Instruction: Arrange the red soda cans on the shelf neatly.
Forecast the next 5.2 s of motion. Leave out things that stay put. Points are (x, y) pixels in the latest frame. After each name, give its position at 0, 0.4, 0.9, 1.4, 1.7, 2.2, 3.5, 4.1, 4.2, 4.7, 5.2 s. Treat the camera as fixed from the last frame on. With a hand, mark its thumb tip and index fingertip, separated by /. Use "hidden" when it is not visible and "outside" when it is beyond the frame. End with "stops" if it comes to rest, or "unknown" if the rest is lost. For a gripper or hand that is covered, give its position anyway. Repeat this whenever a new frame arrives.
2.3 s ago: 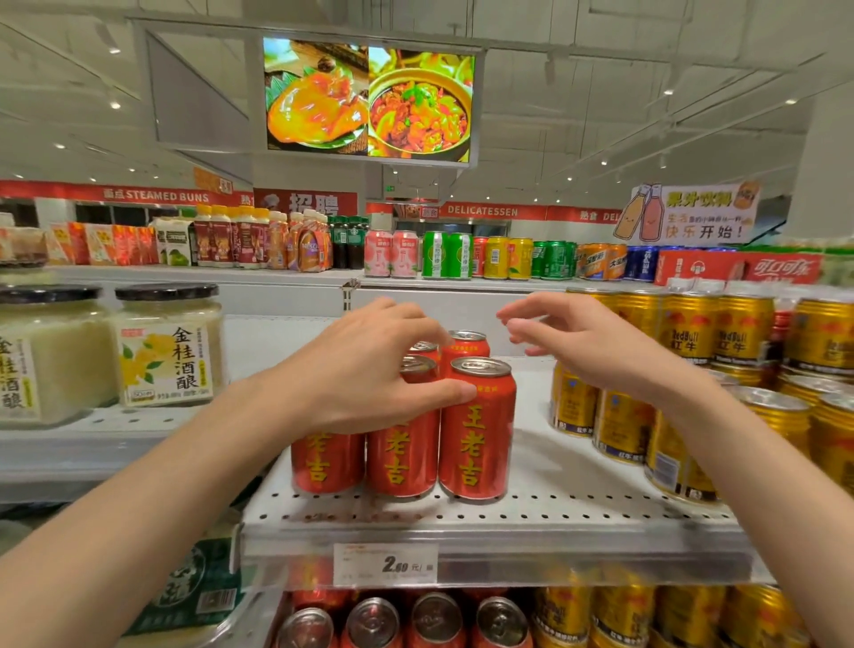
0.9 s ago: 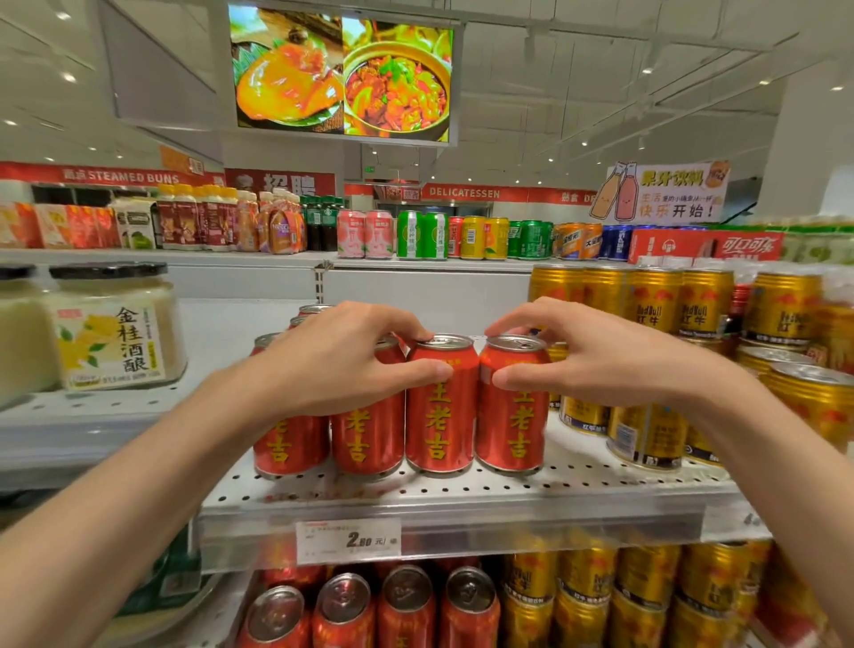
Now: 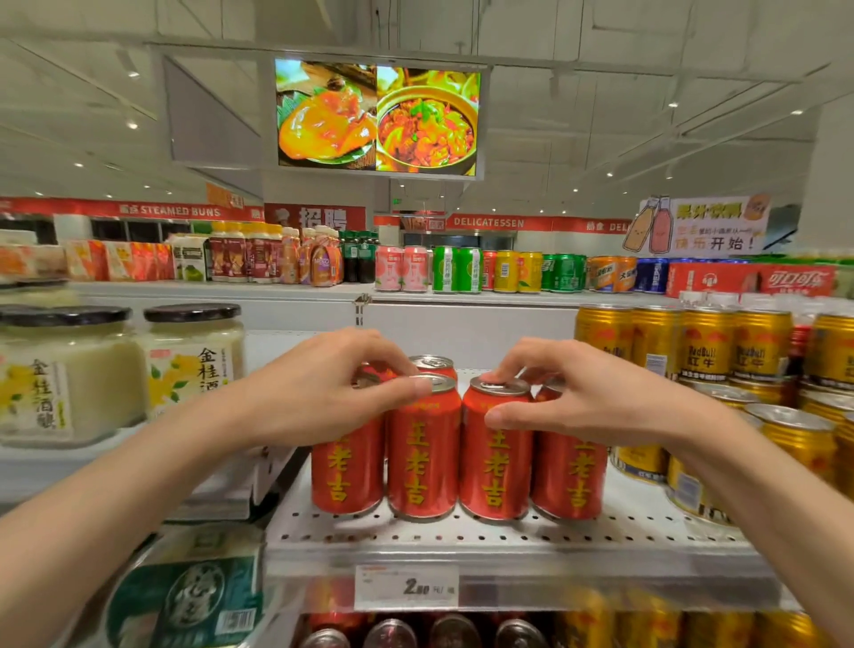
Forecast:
red Wanglaoji can: (431, 369) (431, 369) (437, 368) (500, 371) (501, 371) (502, 372) (506, 371) (506, 371) (508, 373) (496, 372) (495, 369)
red Wanglaoji can: hidden hidden hidden hidden hidden (361, 347) (437, 367) stops
left hand: (431, 380)/(420, 377) (404, 365)/(397, 363) (412, 370)/(398, 366) (403, 366)/(399, 364) (403, 364)/(399, 368) (401, 350)/(381, 352) (438, 430)/(435, 368) (411, 345)/(407, 339) (404, 364)/(399, 347) (404, 360)/(398, 353) (461, 433)/(449, 369)
right hand: (490, 415)/(490, 387) (483, 374)/(480, 381) (408, 369)/(419, 363) (473, 367)/(488, 361) (477, 350)/(482, 355) (489, 358)/(491, 364) (482, 396)/(477, 375) (492, 340)/(491, 344) (486, 356)/(491, 360) (475, 360)/(479, 359) (550, 438)/(532, 378)

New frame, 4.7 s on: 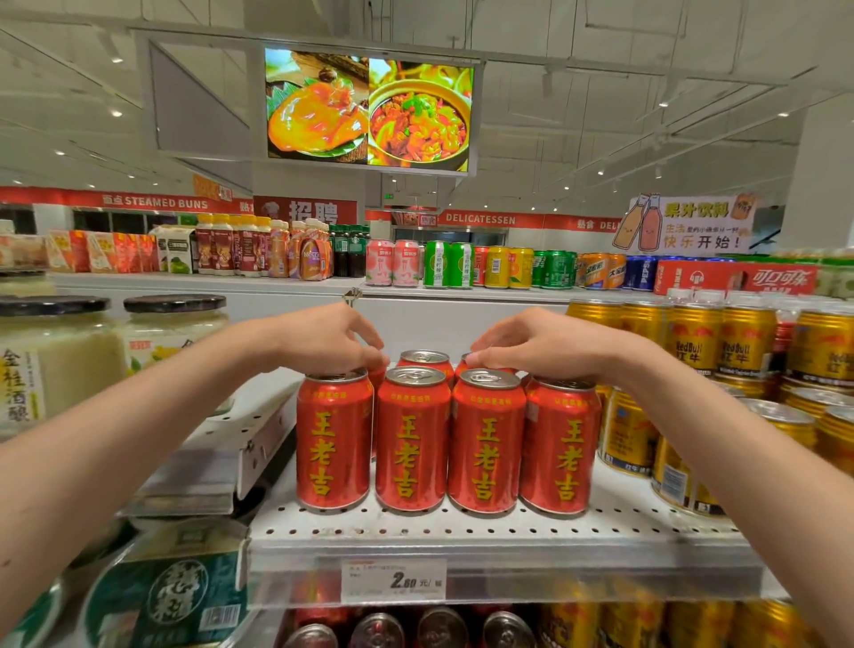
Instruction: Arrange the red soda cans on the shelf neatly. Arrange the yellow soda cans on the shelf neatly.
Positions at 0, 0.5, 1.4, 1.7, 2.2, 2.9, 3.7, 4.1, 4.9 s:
red Wanglaoji can: (372, 370) (366, 365) (356, 357) stops
gold Red Bull can: (691, 470) (691, 470) (691, 470) (691, 470) (691, 470) (691, 470) (702, 459) (692, 463) (677, 461)
left hand: (393, 353)/(387, 347) (450, 426)/(438, 362) (357, 503)/(351, 447) outside outside (776, 628)/(773, 594) (759, 465)/(713, 393) (776, 478)/(711, 414) (755, 469)/(688, 416)
right hand: (465, 354)/(469, 353) (539, 432)/(522, 372) (616, 555)/(619, 493) outside outside outside (785, 419)/(765, 426) (788, 418)/(768, 428) (769, 439)/(762, 412)

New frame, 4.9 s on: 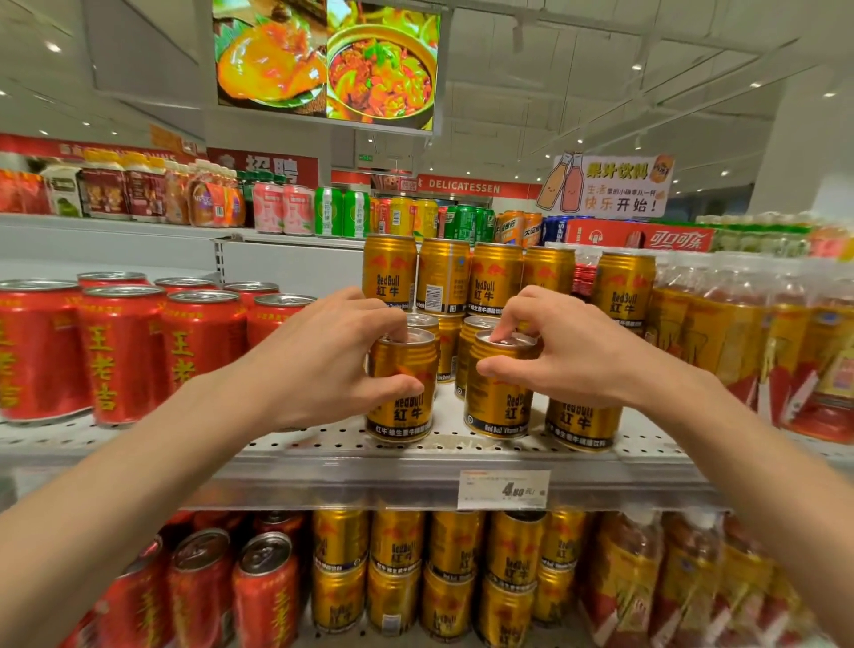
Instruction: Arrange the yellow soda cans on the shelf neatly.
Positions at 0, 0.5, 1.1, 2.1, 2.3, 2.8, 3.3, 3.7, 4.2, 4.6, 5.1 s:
gold Red Bull can: (402, 385) (398, 383) (398, 384) (396, 379) (395, 380) (390, 374) (389, 372) (390, 372) (389, 374) (387, 366) (387, 366)
gold Red Bull can: (500, 383) (482, 388) (489, 389) (489, 389) (489, 389) (489, 389) (489, 389) (474, 380) (451, 374) stops
gold Red Bull can: (420, 322) (420, 322) (410, 322) (403, 284) (398, 288) stops
gold Red Bull can: (474, 341) (474, 341) (474, 341) (474, 341) (474, 341) (474, 341) (474, 341) (474, 341) (474, 341) (494, 361) (504, 365)
left hand: (429, 384)/(411, 340) (420, 384)/(409, 340) (414, 406)/(376, 324) (409, 386)/(378, 314) (407, 384)/(390, 319) (406, 381)/(383, 321) (404, 384)/(348, 306) (411, 372)/(370, 296) (406, 376)/(355, 296) (402, 374)/(384, 310) (466, 368)/(463, 329)
right hand: (472, 361)/(489, 339) (454, 362)/(477, 339) (395, 315)/(427, 324) (384, 220)/(408, 236) (379, 246)/(402, 243) (385, 269)/(398, 242) (448, 321)/(454, 298) (466, 370)/(453, 314) (439, 368)/(433, 322) (490, 355)/(488, 324) (490, 341)/(508, 337)

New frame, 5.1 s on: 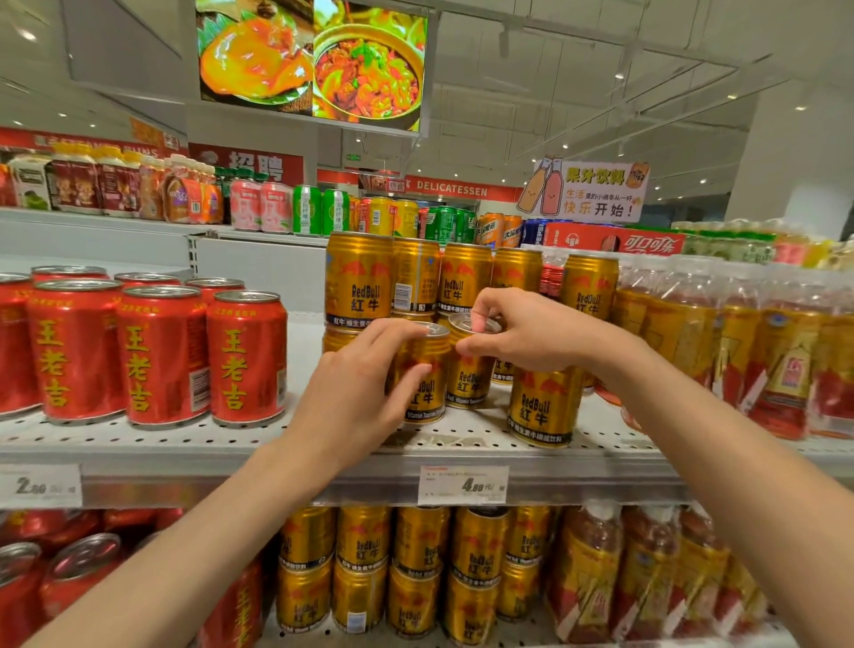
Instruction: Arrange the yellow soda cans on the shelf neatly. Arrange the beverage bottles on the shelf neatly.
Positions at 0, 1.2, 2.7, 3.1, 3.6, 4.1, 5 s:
gold Red Bull can: (422, 371) (410, 357) stops
gold Red Bull can: (544, 395) (554, 391) (552, 378) (543, 374) (545, 372) (540, 373) (535, 371)
gold Red Bull can: (468, 363) hidden (509, 387) (493, 375) (489, 373) (489, 372) (478, 370)
left hand: (428, 365)/(427, 327) (571, 388)/(546, 343) (574, 381)/(543, 330) (525, 377)/(502, 328) (521, 376)/(497, 324) (512, 379)/(484, 328) (475, 470)/(460, 421)
right hand: (454, 340)/(473, 336) (540, 328)/(532, 330) (586, 388)/(550, 318) (548, 371)/(528, 327) (576, 389)/(574, 340) (540, 372)/(536, 320) (611, 485)/(607, 435)

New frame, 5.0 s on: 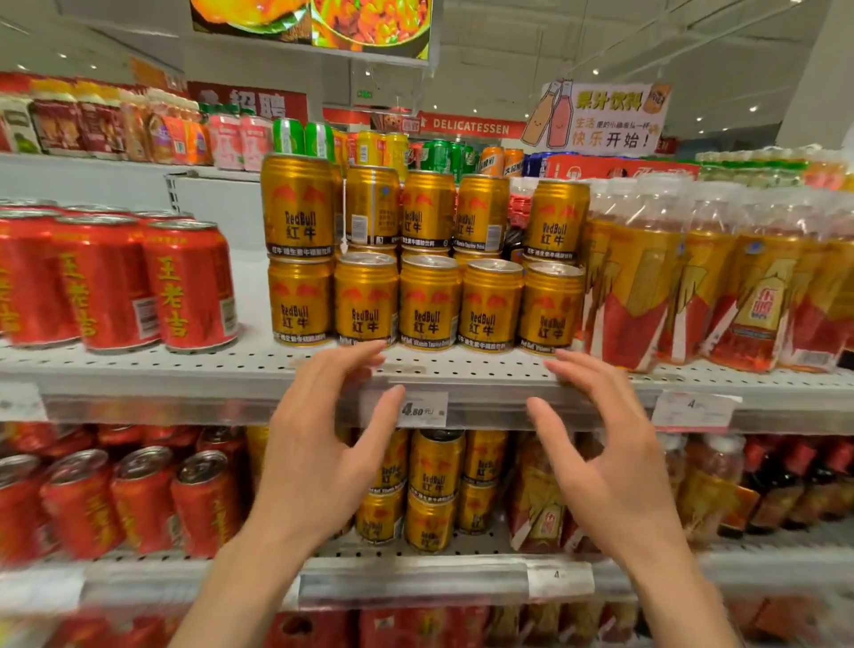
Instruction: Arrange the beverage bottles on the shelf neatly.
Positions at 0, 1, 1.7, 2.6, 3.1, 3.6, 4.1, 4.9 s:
amber energy drink bottle: (638, 274) (638, 274) (638, 274) (644, 283) (664, 277) (684, 277) (695, 277) (756, 273)
amber energy drink bottle: (697, 274) (697, 274) (697, 274) (703, 275) (683, 269) (672, 267) (751, 271) (751, 271)
left hand: (398, 391)/(387, 346) (638, 536)/(628, 507) (738, 405)/(718, 370) (691, 212)/(682, 168) (697, 212)/(688, 164) (701, 211)/(690, 162) (715, 247)/(682, 157) (706, 246)/(690, 151)
right hand: (534, 407)/(541, 362) (767, 565)/(757, 552) (843, 411)/(833, 394) (702, 239)/(699, 174) (690, 246)/(676, 171) (680, 244)/(671, 171) (731, 228)/(743, 211) (754, 211)/(763, 181)

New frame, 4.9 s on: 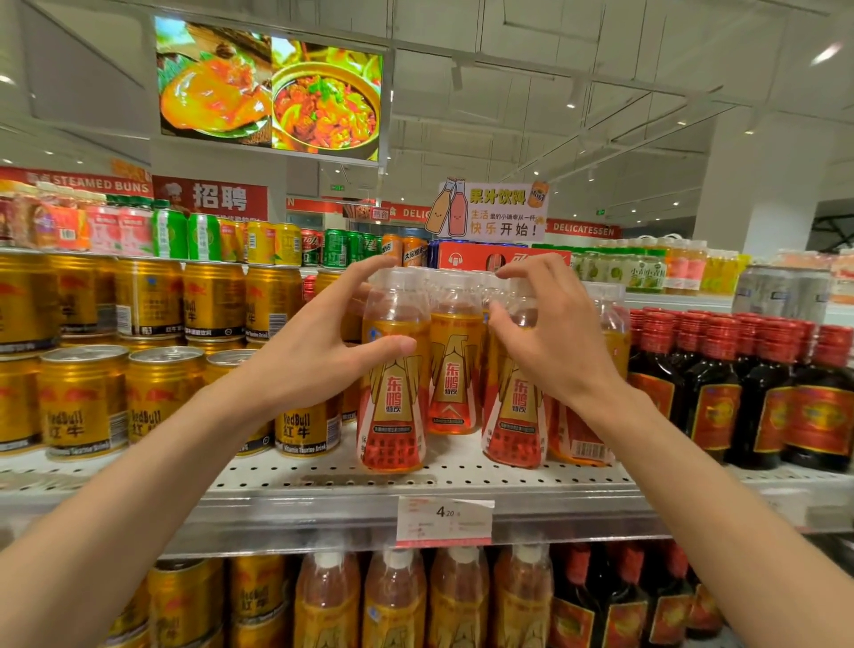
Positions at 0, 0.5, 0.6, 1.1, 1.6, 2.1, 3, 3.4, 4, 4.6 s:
amber energy drink bottle: (394, 371) (388, 373) (387, 373) (397, 375) (445, 431) (445, 431) (445, 431) (435, 376) (422, 372) (402, 381)
amber energy drink bottle: (516, 371) (461, 371) stops
amber energy drink bottle: (594, 374) (594, 374) (594, 374) (594, 374) (592, 375) (593, 376) (534, 376) stops
left hand: (414, 338)/(398, 247) (410, 337)/(382, 241) (413, 343)/(373, 250) (415, 370)/(355, 303) (473, 325)/(461, 259) (478, 315)/(466, 267) (477, 315)/(469, 265) (428, 374)/(382, 289) (417, 393)/(367, 332) (415, 407)/(359, 337)
right hand: (491, 302)/(499, 273) (472, 300)/(491, 255) (482, 342)/(506, 296) (469, 396)/(497, 347) (565, 322)/(584, 287) (572, 316)/(587, 271) (542, 358)/(564, 325) (534, 370)/(561, 342) (526, 380)/(558, 357) (520, 396)/(570, 345)

